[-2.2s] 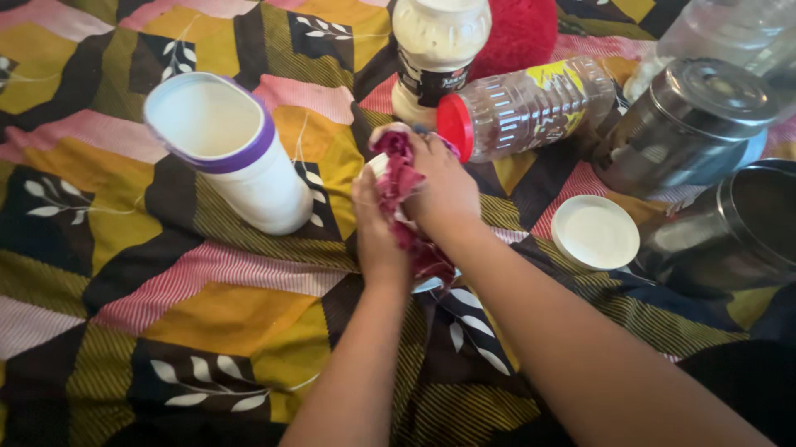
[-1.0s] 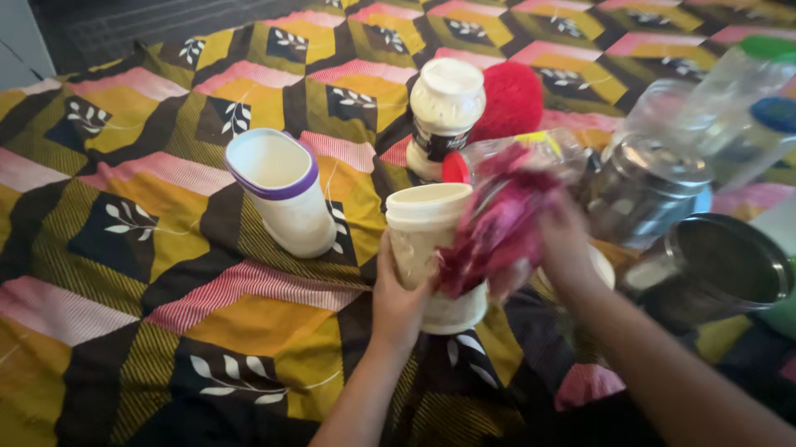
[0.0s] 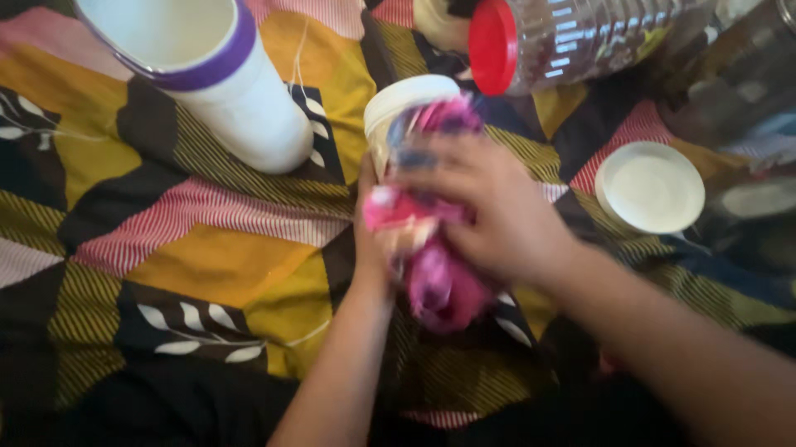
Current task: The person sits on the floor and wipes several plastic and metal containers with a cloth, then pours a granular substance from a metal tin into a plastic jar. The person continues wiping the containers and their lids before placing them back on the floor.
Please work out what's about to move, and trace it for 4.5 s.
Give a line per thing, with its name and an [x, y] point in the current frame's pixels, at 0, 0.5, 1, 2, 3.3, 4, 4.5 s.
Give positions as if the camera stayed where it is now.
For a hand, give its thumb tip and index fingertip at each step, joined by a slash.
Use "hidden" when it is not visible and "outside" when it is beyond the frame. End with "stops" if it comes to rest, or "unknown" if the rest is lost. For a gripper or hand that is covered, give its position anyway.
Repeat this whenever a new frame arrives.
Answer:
pink patterned cloth: [429, 223] [414, 236] [470, 194] [431, 203] hidden [654, 157] [570, 187]
small white plastic jar: [400, 137] [408, 132] [412, 165] [391, 150] hidden [548, 147] [533, 128]
right hand: [447, 217]/[408, 179] [436, 233]/[405, 177] [474, 174]/[453, 141] [454, 194]/[428, 157] unknown

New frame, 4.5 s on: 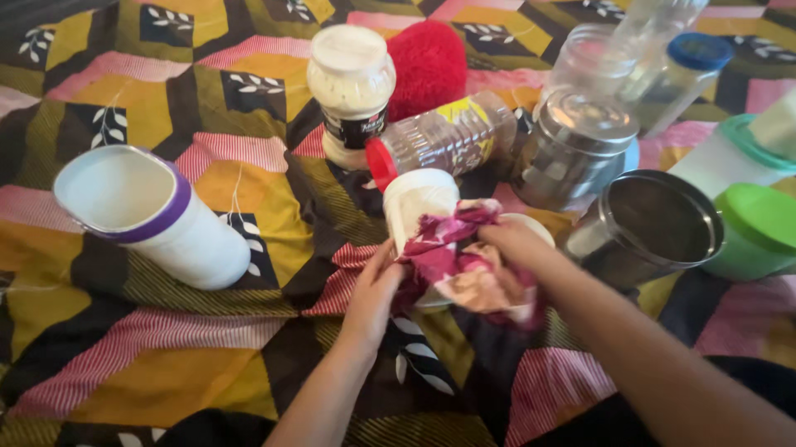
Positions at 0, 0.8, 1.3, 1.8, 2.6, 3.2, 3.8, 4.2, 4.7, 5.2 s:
pink patterned cloth: [470, 261] [596, 192] [535, 237] [431, 244] [427, 231] [518, 271] [519, 270] [433, 285] [439, 243] [444, 254]
small white plastic jar: [420, 223] [423, 266] [441, 259] [395, 246] [395, 260] [390, 241] stops
round white plastic lid: [527, 232] [527, 232] [527, 232] [527, 232] [527, 232] [520, 227] [460, 258] [438, 247] [411, 234] hidden
left hand: [399, 263]/[399, 235] [405, 282]/[372, 235] [420, 305]/[392, 226] [407, 278]/[350, 221] [409, 283]/[366, 223] [370, 263]/[321, 211] [427, 280]/[426, 246] [383, 230]/[436, 236] [384, 227]/[407, 204] [395, 221]/[431, 224]
right hand: [480, 237]/[467, 235] [621, 184]/[598, 175] [556, 210]/[567, 172] [429, 272]/[401, 232] [429, 269]/[403, 234] [514, 260]/[542, 208] [521, 245]/[516, 224] [418, 307]/[409, 243] [445, 257]/[444, 234] [463, 276]/[452, 234]

